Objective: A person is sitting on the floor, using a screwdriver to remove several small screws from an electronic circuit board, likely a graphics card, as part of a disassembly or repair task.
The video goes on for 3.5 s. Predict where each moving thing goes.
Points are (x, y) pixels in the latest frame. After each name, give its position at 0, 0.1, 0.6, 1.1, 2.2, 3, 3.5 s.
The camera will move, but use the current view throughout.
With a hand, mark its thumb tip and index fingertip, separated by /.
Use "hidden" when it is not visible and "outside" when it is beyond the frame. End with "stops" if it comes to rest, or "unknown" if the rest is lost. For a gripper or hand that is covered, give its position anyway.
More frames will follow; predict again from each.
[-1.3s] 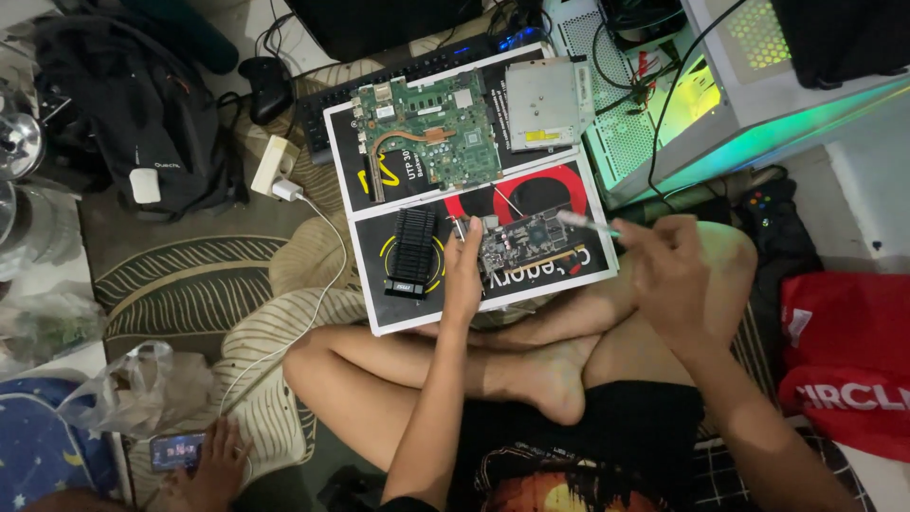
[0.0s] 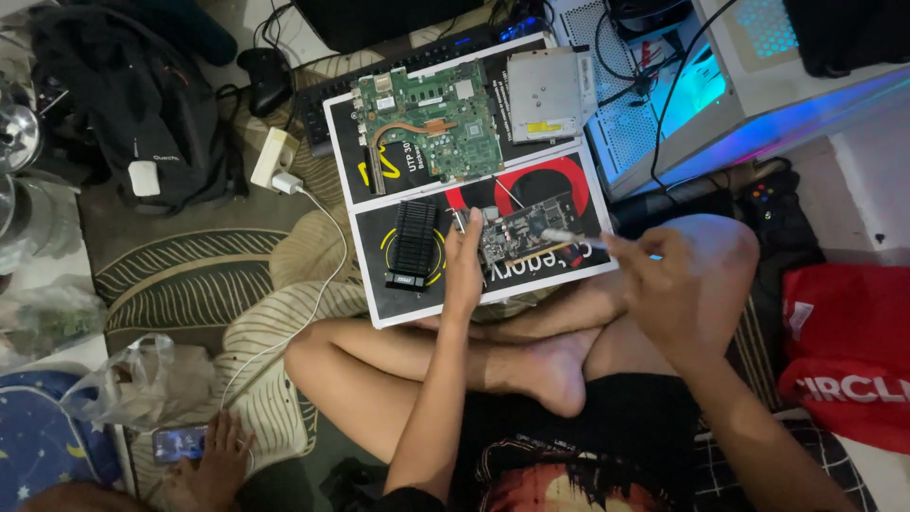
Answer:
toothbrush: (589, 242) (577, 254) (586, 230) (579, 221) (574, 236) (537, 240) (528, 245)
right hand: (624, 252)/(607, 238) (614, 259)/(592, 248) (620, 259)/(598, 227) (608, 256)/(590, 224) (597, 253)/(584, 246) (548, 264)/(547, 253) (533, 270)/(535, 256)

